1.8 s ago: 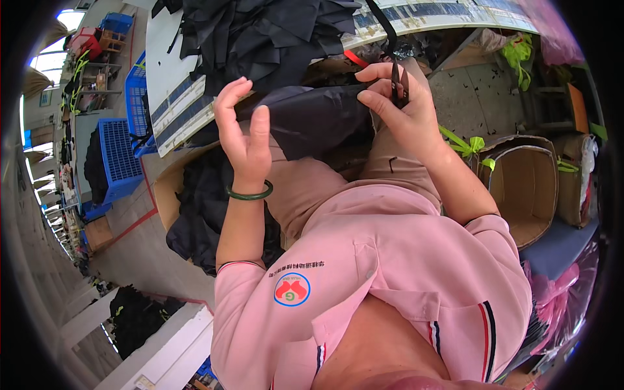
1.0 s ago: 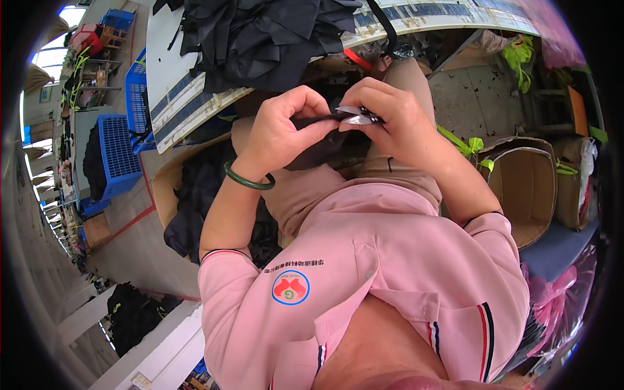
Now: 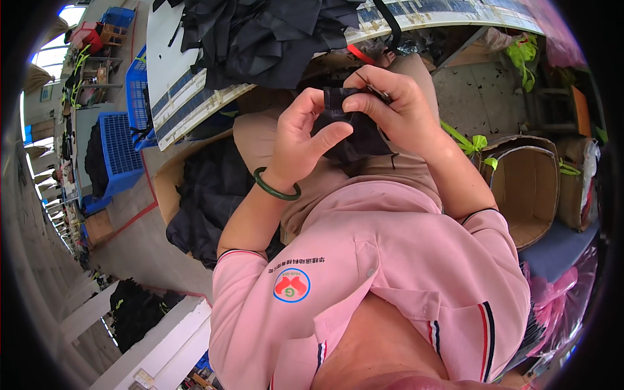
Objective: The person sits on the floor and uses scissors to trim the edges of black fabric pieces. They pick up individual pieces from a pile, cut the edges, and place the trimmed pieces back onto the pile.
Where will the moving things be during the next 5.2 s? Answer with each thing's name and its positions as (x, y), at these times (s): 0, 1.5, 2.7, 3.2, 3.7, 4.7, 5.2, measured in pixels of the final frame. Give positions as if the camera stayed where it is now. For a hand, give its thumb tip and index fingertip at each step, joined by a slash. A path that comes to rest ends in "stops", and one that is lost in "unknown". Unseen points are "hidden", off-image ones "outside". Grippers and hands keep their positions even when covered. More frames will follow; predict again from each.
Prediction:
small black thread snips: (376, 91) (381, 102) (360, 114) (362, 115) (363, 116) (370, 116) (385, 100)
black fabric piece with stitched tab: (351, 127) (344, 106) (360, 92) (362, 92) (365, 95) (369, 95) (364, 123)
left hand: (348, 126)/(341, 104) (329, 104)/(322, 90) (350, 119)/(337, 104) (351, 119)/(340, 108) (354, 123)/(341, 113) (349, 124)/(345, 116) (345, 124)/(343, 109)
right hand: (345, 106)/(350, 94) (369, 120)/(378, 101) (347, 131)/(372, 128) (348, 130)/(371, 124) (349, 130)/(374, 129) (353, 130)/(374, 124) (383, 110)/(387, 132)

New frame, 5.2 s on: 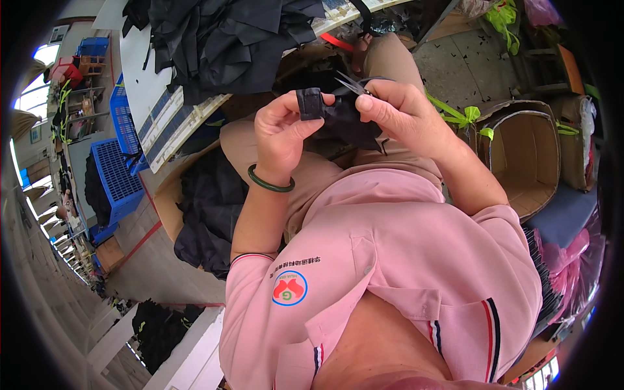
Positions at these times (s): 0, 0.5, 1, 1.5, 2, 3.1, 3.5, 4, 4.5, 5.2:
small black thread snips: (359, 90) (354, 100) (352, 113) (358, 117) (358, 133) (361, 116) (349, 116) (350, 114) (359, 110) (353, 77)
black fabric piece with stitched tab: (341, 117) (344, 124) (353, 140) (351, 143) (336, 170) (345, 155) (335, 132) (341, 131) (340, 132) (238, 245)
left hand: (321, 121)/(316, 106) (320, 128)/(317, 111) (330, 135)/(332, 120) (334, 143)/(337, 129) (313, 158)/(324, 149) (327, 140)/(334, 130) (330, 123)/(331, 110) (335, 124)/(335, 115) (335, 124)/(335, 115) (250, 230)/(247, 217)
right hand: (356, 101)/(367, 122) (353, 114)/(371, 125) (349, 137)/(373, 122) (356, 134)/(376, 127) (361, 158)/(375, 134) (357, 142)/(378, 126) (347, 140)/(370, 117) (348, 138)/(371, 119) (354, 128)/(380, 116) (349, 92)/(360, 80)

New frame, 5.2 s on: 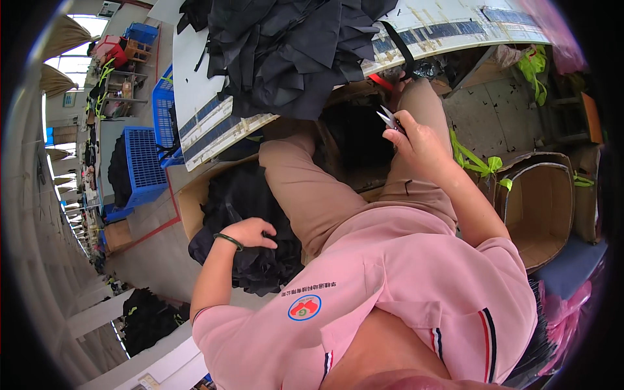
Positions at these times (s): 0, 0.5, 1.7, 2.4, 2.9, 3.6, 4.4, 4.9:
small black thread snips: (392, 121) (395, 148) (411, 126) (389, 157) (421, 93) (412, 112) (399, 148) (399, 144)
black fabric piece with stitched tab: hidden hidden (349, 121) (330, 115) (379, 142) (353, 141) (362, 158) (376, 192)
left hand: (273, 244)/(272, 232) (243, 64)/(232, 61) (315, 141)/(316, 114) (349, 137)/(346, 110) (359, 150)/(365, 129) (312, 134)/(293, 118) (367, 165)/(363, 150) (382, 162)/(396, 155)
right hand: (386, 134)/(397, 124) (391, 158)/(401, 149) (380, 136)/(389, 132) (361, 161)/(369, 130) (403, 92)/(390, 104) (382, 137)/(395, 133) (385, 157)/(387, 139) (374, 168)/(376, 164)

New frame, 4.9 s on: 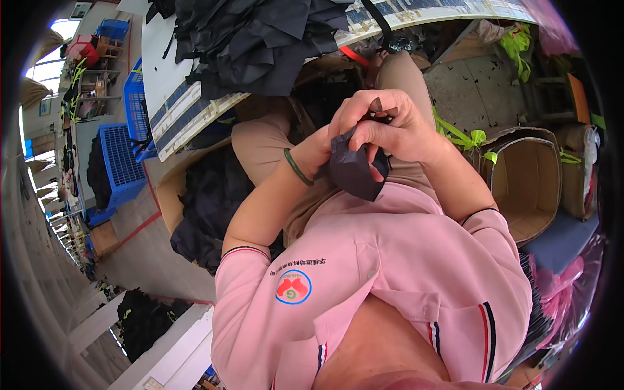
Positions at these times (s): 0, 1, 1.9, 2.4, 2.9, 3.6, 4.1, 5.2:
small black thread snips: (378, 111) (380, 82) (363, 80) (351, 111) (349, 114) (363, 111) (364, 121) (370, 144)
black fabric piece with stitched tab: (355, 166) (349, 127) (344, 123) (341, 97) (350, 97) (352, 121) (364, 149) (339, 180)
left hand: (360, 133)/(375, 126) (339, 120)/(333, 110) (328, 119)/(323, 109) (322, 107)/(314, 93) (337, 118)/(327, 111) (340, 126)/(334, 117) (338, 136)/(335, 126) (325, 158)/(336, 151)
right hand: (351, 138)/(354, 134) (348, 101)/(347, 96) (355, 98)/(361, 81) (345, 126)/(355, 142) (338, 131)/(358, 127) (352, 126)/(366, 130) (359, 144)/(383, 133) (372, 169)/(385, 147)

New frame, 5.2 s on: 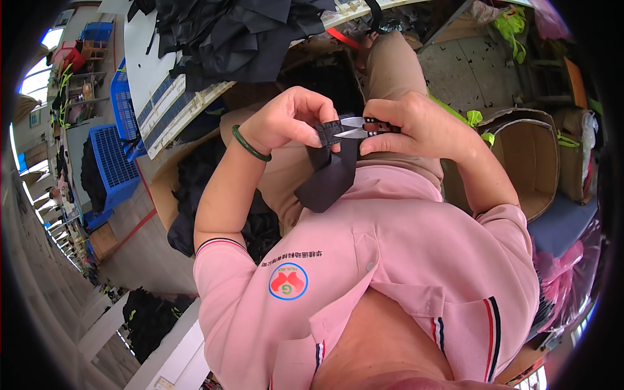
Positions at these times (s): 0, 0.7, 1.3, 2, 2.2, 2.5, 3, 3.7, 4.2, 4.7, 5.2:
small black thread snips: (364, 127) (352, 140) (352, 106) (353, 106) (355, 107) (363, 102) (354, 81) (382, 104) (368, 98) (357, 88) (346, 78)
black fabric piece with stitched tab: (331, 168) (318, 182) (342, 130) (350, 131) (351, 133) (335, 128) (226, 226) hidden hidden hidden hidden
black fabric piece with stitched tab: hidden hidden hidden hidden hidden hidden hidden hidden hidden (331, 86) (347, 134)
left hand: (315, 143)/(327, 135) (324, 158)/(334, 153) (327, 106)/(329, 94) (334, 111)/(335, 97) (335, 111)/(336, 96) (314, 118)/(313, 107) (241, 183)/(240, 174) (208, 4)/(202, 4) outside (303, 76)/(303, 64) (378, 177)/(381, 174)
right hand: (367, 154)/(380, 130) (358, 159)/(378, 137) (349, 129)/(375, 110) (350, 129)/(373, 111) (350, 129)/(375, 110) (360, 124)/(385, 109) (352, 94)/(365, 80) (376, 115)/(385, 106) (360, 107)/(368, 99) (344, 7)/(322, 14) (330, 75)/(321, 83)

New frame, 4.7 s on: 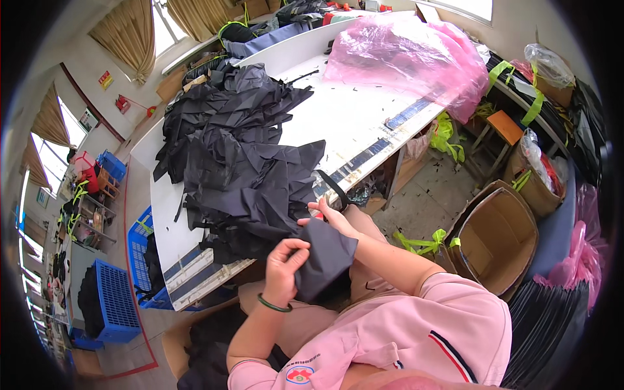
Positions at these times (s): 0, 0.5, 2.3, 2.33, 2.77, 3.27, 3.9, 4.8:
small black thread snips: (341, 254) (333, 249) (355, 241) (355, 243) (357, 248) (348, 253) (343, 257) (338, 238)
black fabric piece with stitched tab: (324, 255) (341, 285) (306, 269) (307, 267) (320, 268) (319, 271) (331, 291) (329, 268)
left hand: (307, 251)/(307, 244) (368, 305)/(370, 302) (272, 270)/(261, 258) (291, 271)/(277, 255) (330, 273)/(319, 264) (328, 277)/(314, 269) (339, 270)/(346, 264) (326, 272)/(321, 264)
right hand: (322, 201)/(310, 207) (322, 249)/(317, 256) (332, 259)/(346, 253) (331, 261)/(344, 254) (333, 264)/(341, 254) (334, 264)/(332, 256) (328, 273)/(329, 269) (325, 259)/(324, 257)

